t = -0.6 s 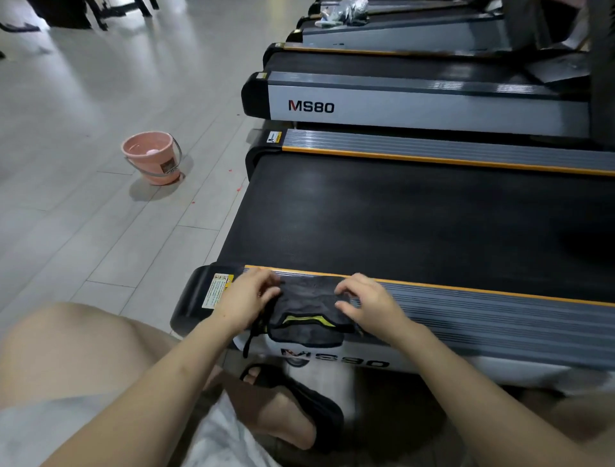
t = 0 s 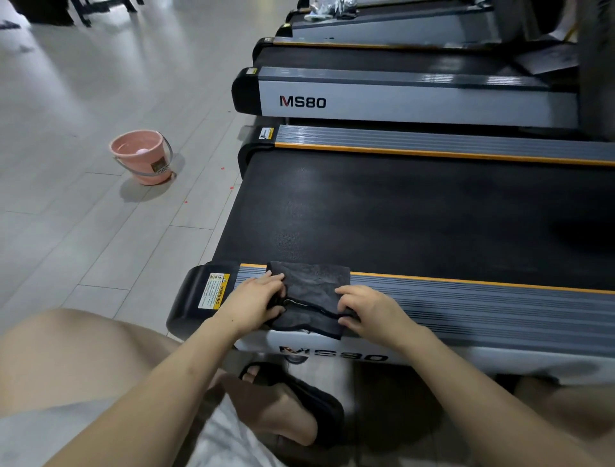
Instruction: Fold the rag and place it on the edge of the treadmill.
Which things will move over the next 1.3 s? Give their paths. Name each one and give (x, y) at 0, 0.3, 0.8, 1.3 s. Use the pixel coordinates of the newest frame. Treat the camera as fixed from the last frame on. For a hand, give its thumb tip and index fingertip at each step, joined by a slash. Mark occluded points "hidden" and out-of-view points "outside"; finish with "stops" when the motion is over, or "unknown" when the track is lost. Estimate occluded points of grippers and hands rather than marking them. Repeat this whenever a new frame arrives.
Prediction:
left hand: (281, 306)/(280, 296) (269, 289)/(271, 284) (288, 310)/(286, 281) (290, 316)/(282, 281)
right hand: (341, 321)/(343, 312) (343, 302)/(347, 304) (325, 309)/(329, 281) (327, 311)/(331, 277)

